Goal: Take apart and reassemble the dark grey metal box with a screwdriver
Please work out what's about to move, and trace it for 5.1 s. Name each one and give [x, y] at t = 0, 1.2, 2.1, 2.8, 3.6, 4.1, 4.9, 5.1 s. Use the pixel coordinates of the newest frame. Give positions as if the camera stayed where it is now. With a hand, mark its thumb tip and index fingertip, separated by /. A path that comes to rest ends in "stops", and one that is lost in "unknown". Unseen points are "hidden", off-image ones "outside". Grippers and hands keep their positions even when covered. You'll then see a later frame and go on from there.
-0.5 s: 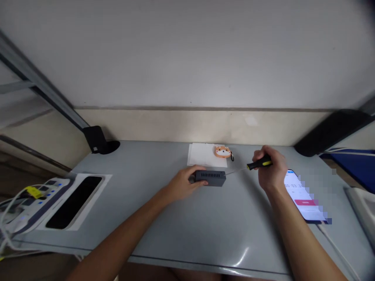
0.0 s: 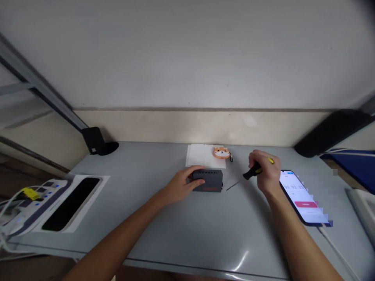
black and yellow screwdriver: [251, 173] [216, 191] [229, 186] [241, 175] [243, 173] [242, 172] [226, 176] [228, 177]
dark grey metal box cover with red logo: [207, 180] [204, 179] [205, 179] [206, 180] [203, 179] [204, 179] [193, 189] [193, 189]
left hand: [203, 180]/[205, 170] [194, 171]/[199, 171] [195, 172]/[200, 173] [204, 181]/[206, 183] [194, 158]/[196, 159] [201, 180]/[201, 169] [189, 172]/[200, 177] [190, 171]/[198, 175]
right hand: [252, 154]/[254, 169] [211, 182]/[217, 196] [227, 169]/[231, 188] [252, 159]/[243, 175] [250, 157]/[242, 172] [251, 158]/[242, 173] [229, 163]/[228, 178] [232, 162]/[230, 177]

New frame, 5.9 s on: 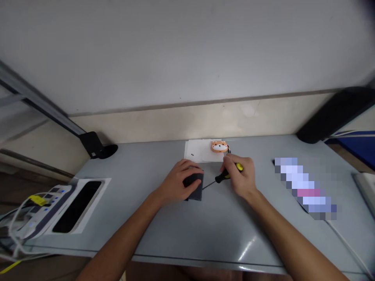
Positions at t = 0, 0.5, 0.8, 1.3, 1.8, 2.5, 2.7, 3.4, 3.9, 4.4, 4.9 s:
black and yellow screwdriver: [223, 177] [235, 164] [237, 161] [224, 173] [228, 166] [257, 147] [249, 154] [240, 158] [220, 151] [223, 155] [225, 151]
dark grey metal box cover with red logo: [194, 186] [192, 183] [192, 183] [193, 186] [193, 189] [204, 177] [205, 178] [206, 181] [207, 179] stops
left hand: [199, 179]/[204, 175] [188, 158]/[190, 160] [190, 156]/[190, 157] [201, 175]/[204, 172] [201, 176]/[199, 183] [208, 183]/[209, 173] [210, 183]/[209, 173] [210, 181]/[213, 176] stops
right hand: [225, 157]/[223, 176] [243, 148]/[238, 161] [246, 146]/[239, 159] [223, 154]/[224, 168] [231, 148]/[230, 161] [274, 124]/[261, 142] [258, 130]/[253, 146] [245, 137]/[245, 153] [212, 146]/[212, 132] [228, 146]/[225, 145] [233, 140]/[229, 134]

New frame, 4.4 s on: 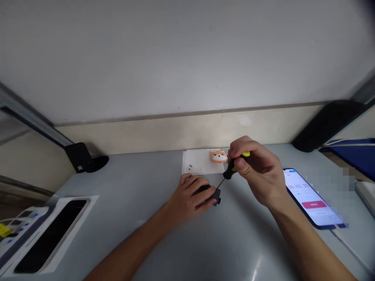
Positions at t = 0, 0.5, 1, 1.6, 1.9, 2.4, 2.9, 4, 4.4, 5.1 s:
black and yellow screwdriver: [230, 170] [231, 165] [231, 163] [233, 165] [234, 168] [233, 166] [238, 164] [238, 161] [241, 160] [242, 156]
left hand: [215, 197]/[215, 193] [215, 197]/[214, 193] [215, 197]/[215, 193] [214, 197]/[214, 193] [215, 197]/[214, 192] [215, 197]/[214, 193] [214, 196]/[215, 193] [213, 196]/[213, 193] [213, 196]/[211, 188] [182, 164]/[184, 166]
right hand: [235, 159]/[231, 158] [239, 152]/[235, 146] [243, 148]/[234, 141] [248, 147]/[237, 143] [245, 154]/[240, 152] [249, 148]/[240, 148] [255, 139]/[246, 147] [245, 146]/[244, 150] [256, 144]/[249, 149] [263, 135]/[260, 146]

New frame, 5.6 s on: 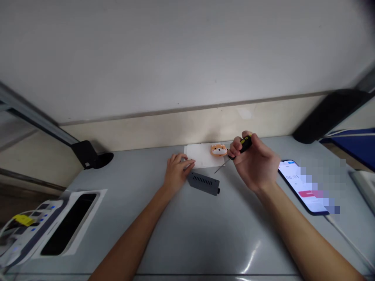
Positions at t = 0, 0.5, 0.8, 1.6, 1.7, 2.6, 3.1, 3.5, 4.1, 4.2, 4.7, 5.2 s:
black and yellow screwdriver: [234, 152] [236, 152] [243, 151] [228, 168] [227, 170] [231, 169] [254, 167] [258, 157] [241, 157] [241, 157] [239, 157] [229, 162]
dark grey metal box cover with red logo: [204, 183] [204, 183] [204, 183] [210, 181] [210, 181] [216, 180] [241, 177] stops
dark grey metal box base: hidden hidden hidden hidden hidden [197, 184] [202, 183] [203, 183] [206, 185] [206, 184] [208, 181] [208, 181]
green circuit board: hidden hidden hidden hidden hidden hidden [207, 183] [209, 183] [211, 185] [211, 185] [218, 195] [229, 223]
left hand: [192, 163]/[194, 162] [189, 164]/[195, 163] [194, 179]/[198, 172] [202, 175]/[204, 176] [201, 175]/[203, 175] [205, 197]/[209, 172] [195, 195]/[205, 175] [206, 192]/[211, 174] [212, 194]/[216, 176] [213, 193]/[216, 176] [221, 206]/[222, 186] [234, 237]/[233, 208]
right hand: [249, 132]/[249, 141] [247, 135]/[246, 142] [240, 140]/[246, 142] [218, 171]/[225, 177] [217, 174]/[224, 179] [223, 177]/[228, 177] [249, 174]/[252, 174] [234, 155]/[245, 160] [243, 132]/[243, 144] [244, 133]/[242, 144] [246, 132]/[239, 147] [234, 138]/[230, 154]

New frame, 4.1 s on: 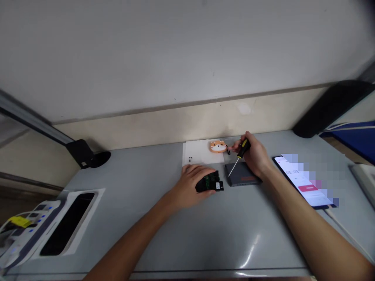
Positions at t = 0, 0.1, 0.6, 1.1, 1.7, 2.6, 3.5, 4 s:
black and yellow screwdriver: [241, 153] [241, 152] [238, 153] [229, 158] [215, 163] [219, 158] [234, 150] [219, 160]
green circuit board: [210, 182] [211, 182] [218, 192] [229, 219] [226, 217] stops
left hand: [212, 190]/[215, 173] [213, 190]/[215, 173] [221, 203]/[222, 183] [234, 233]/[233, 204] [185, 168]/[192, 171] [200, 177]/[201, 175] [203, 154]/[205, 155] [196, 164]/[199, 166]
right hand: [243, 127]/[243, 140] [244, 128]/[241, 140] [246, 127]/[239, 142] [234, 133]/[229, 150] [218, 145]/[218, 157] [226, 138]/[221, 151] [245, 127]/[238, 143] [222, 143]/[219, 154]

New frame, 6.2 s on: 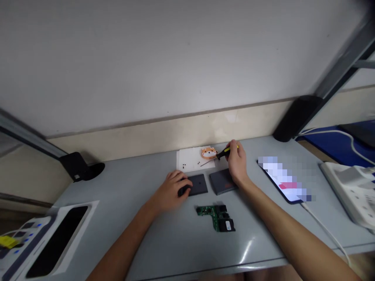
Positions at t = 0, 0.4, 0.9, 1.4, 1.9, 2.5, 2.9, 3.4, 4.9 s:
black and yellow screwdriver: [222, 154] [218, 158] [216, 159] [212, 162] [213, 163] [218, 161] [217, 161] [222, 156] [217, 163]
green circuit board: [218, 217] [218, 218] [217, 214] [212, 208] stops
left hand: [187, 188]/[191, 189] [206, 208]/[209, 203] [211, 212]/[207, 207] [205, 207]/[202, 205] [203, 203]/[202, 205] [203, 195]/[202, 202] [188, 182]/[189, 187] [183, 178]/[184, 185] [183, 180]/[176, 192]
right hand: [233, 137]/[227, 148] [229, 141]/[224, 152] [226, 142]/[221, 153] [219, 144]/[216, 155] [220, 145]/[217, 156] [223, 144]/[220, 154] [224, 144]/[221, 154] [233, 143]/[228, 152] [227, 150]/[222, 157]

